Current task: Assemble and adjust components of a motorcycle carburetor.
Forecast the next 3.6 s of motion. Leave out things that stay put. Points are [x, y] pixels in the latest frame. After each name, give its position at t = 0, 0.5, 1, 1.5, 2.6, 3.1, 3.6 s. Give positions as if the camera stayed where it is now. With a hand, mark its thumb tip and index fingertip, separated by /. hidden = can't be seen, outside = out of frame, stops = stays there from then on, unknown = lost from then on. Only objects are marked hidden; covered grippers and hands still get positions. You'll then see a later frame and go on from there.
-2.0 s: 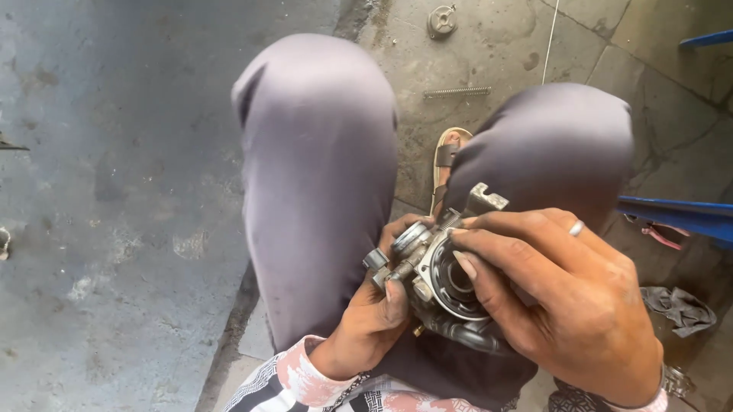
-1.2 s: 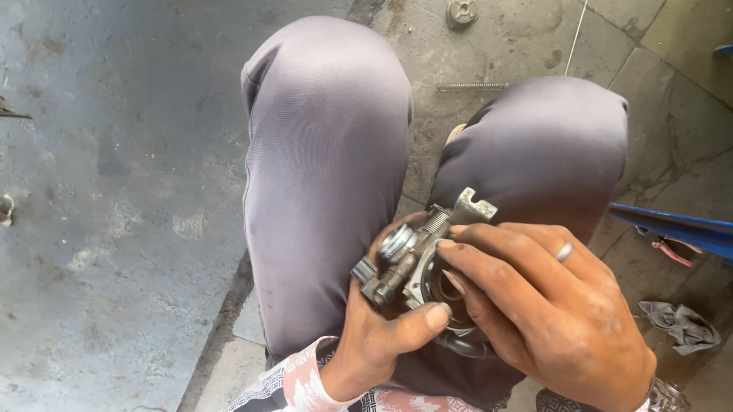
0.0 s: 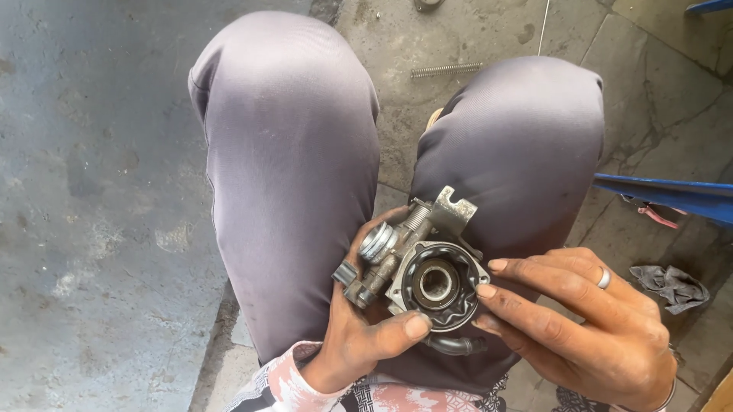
metal carburetor body: [420, 275] [420, 273] [419, 272] [418, 279] [415, 267] [345, 250] [321, 293]
left hand: [426, 319]/[404, 214] [430, 331]/[405, 213] [433, 329]/[405, 211] [425, 339]/[403, 214] [420, 327]/[407, 210] [232, 255]/[337, 181] [315, 264]/[332, 278]
right hand: [478, 318]/[489, 285] [477, 344]/[485, 312] [475, 369]/[479, 316] [478, 326]/[486, 284] [504, 298]/[531, 275] unknown

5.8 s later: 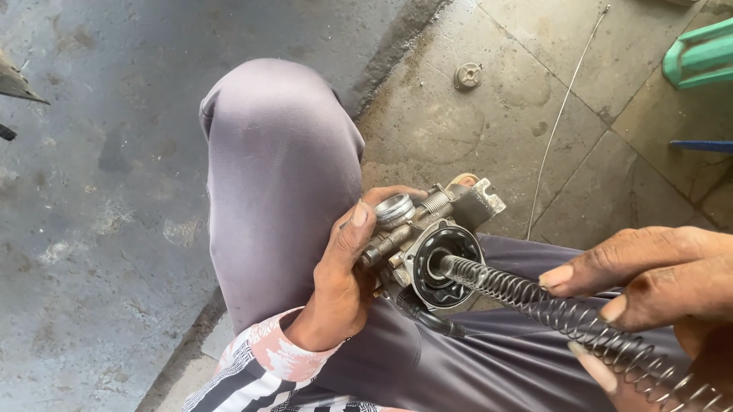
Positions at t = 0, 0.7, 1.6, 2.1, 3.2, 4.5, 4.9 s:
metal carburetor body: [426, 252] [423, 255] [425, 267] [422, 263] [475, 309] stops
long coil spring: [567, 318] [530, 294] [460, 299] [498, 310] [543, 317] [515, 321] [498, 322]
left hand: [361, 204]/[422, 198] [355, 206]/[419, 200] [357, 221]/[420, 210] [360, 216]/[419, 209] [440, 309]/[453, 266] [461, 321]/[475, 269] [461, 324]/[473, 267]
right hand: [579, 345]/[622, 307] [527, 338]/[520, 264] [483, 353]/[472, 314] [560, 402]/[550, 343] [569, 337]/[634, 322] [516, 332]/[546, 308] [495, 335]/[516, 308]

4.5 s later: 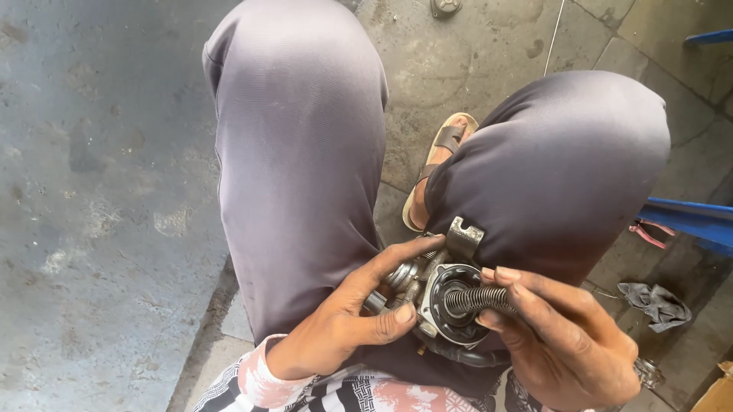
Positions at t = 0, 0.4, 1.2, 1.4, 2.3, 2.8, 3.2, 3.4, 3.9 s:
metal carburetor body: [440, 293] [439, 292] [430, 299] [419, 290] [419, 268] [426, 266] [427, 270] [430, 271] [434, 265]
long coil spring: [481, 299] [464, 301] [461, 320] [450, 310] [427, 314] [454, 313] [446, 318] hidden hidden
left hand: [415, 313]/[438, 241] [415, 316]/[435, 241] [418, 304]/[415, 252] [392, 293]/[385, 250] [438, 352]/[448, 326] [435, 343]/[445, 311] [435, 351]/[438, 319] [420, 342]/[436, 316] [431, 326]/[452, 304]
right hand: [485, 309]/[513, 283] [463, 313]/[481, 286] [450, 329]/[478, 311] [448, 329]/[481, 312] [432, 320]/[447, 286] [445, 317]/[464, 267] [445, 331]/[452, 283] [442, 326]/[446, 290] [442, 309]/[458, 288]

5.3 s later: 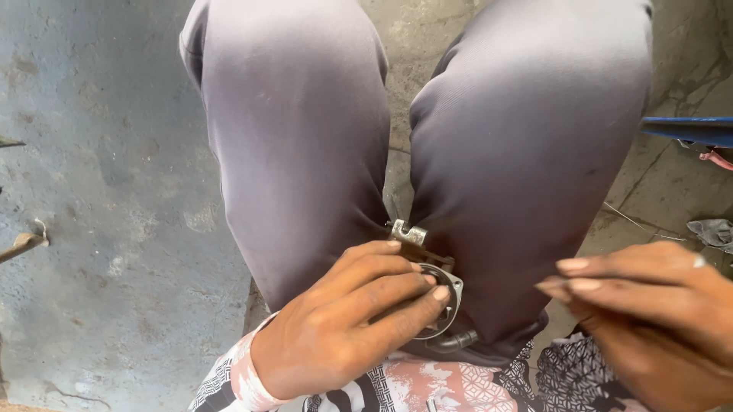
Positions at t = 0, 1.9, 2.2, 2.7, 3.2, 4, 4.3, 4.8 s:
metal carburetor body: [426, 277] [390, 257] [423, 290] [407, 279] [397, 263] [443, 326] stops
round metal carburetor cap: hidden [644, 8] [728, 270] [558, 320] [558, 320] [523, 366] [603, 361] [546, 362]
left hand: [416, 327]/[443, 292] [393, 259]/[390, 258] [409, 314]/[432, 306] [399, 303]/[426, 294] [393, 279]/[399, 270] [448, 368]/[466, 340] [450, 378]/[465, 348] [456, 369]/[468, 338]
right hand: [555, 305]/[582, 282] outside outside [596, 370]/[571, 265] [603, 369]/[564, 261] [517, 399]/[602, 321] outside/[697, 313] outside/[602, 325]

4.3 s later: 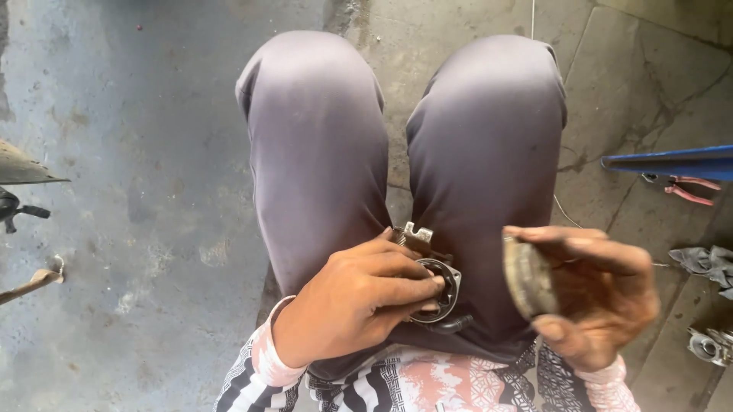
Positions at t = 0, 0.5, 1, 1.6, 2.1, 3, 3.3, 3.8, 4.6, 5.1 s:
metal carburetor body: [427, 275] [427, 276] [424, 270] [427, 274] [422, 291] [404, 284] [412, 280] [405, 279] [389, 278] [393, 249]
long coil spring: hidden hidden hidden hidden [482, 263] [439, 270] [461, 262] [457, 270] [402, 277] [398, 280]
round metal carburetor cap: [529, 280] [497, 294] [477, 301] [526, 296] [550, 302] [548, 240] [547, 239] [508, 271] [446, 273] [429, 290]
left hand: [432, 315]/[441, 288] [437, 311]/[443, 281] [430, 307]/[437, 278] [437, 308]/[446, 277] [449, 316]/[451, 272] [443, 319]/[444, 257] [457, 306]/[449, 246] [452, 301]/[447, 253] [396, 310]/[398, 251] [417, 299]/[413, 265]
right hand: [548, 316]/[578, 241] [503, 333]/[529, 262] [478, 335]/[525, 270] [579, 304]/[551, 235] [567, 321]/[553, 274] [618, 219]/[539, 195] [623, 228]/[545, 191] [553, 296]/[531, 192] [480, 311]/[449, 254] [457, 323]/[440, 278]

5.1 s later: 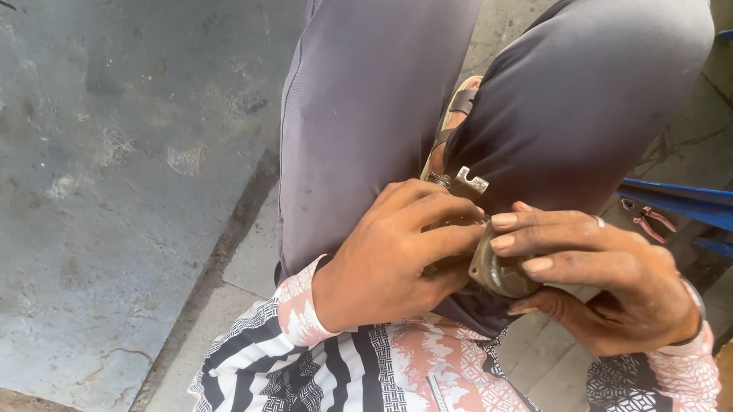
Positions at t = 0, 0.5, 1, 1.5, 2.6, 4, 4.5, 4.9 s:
metal carburetor body: [460, 212] [459, 206] [455, 232] [454, 206] [430, 207] hidden hidden [448, 219]
long coil spring: [470, 246] [459, 247] [450, 248] hidden hidden hidden hidden hidden
round metal carburetor cap: [502, 265] [479, 257] [484, 254] [482, 251] hidden hidden hidden hidden
left hand: [469, 271]/[486, 234] [465, 272]/[470, 234] [455, 274]/[469, 214] [453, 265]/[465, 225] [415, 231]/[418, 225] unknown
right hand: [516, 306]/[536, 256] [487, 292]/[500, 256] [498, 287]/[509, 257] [502, 284]/[513, 255] unknown

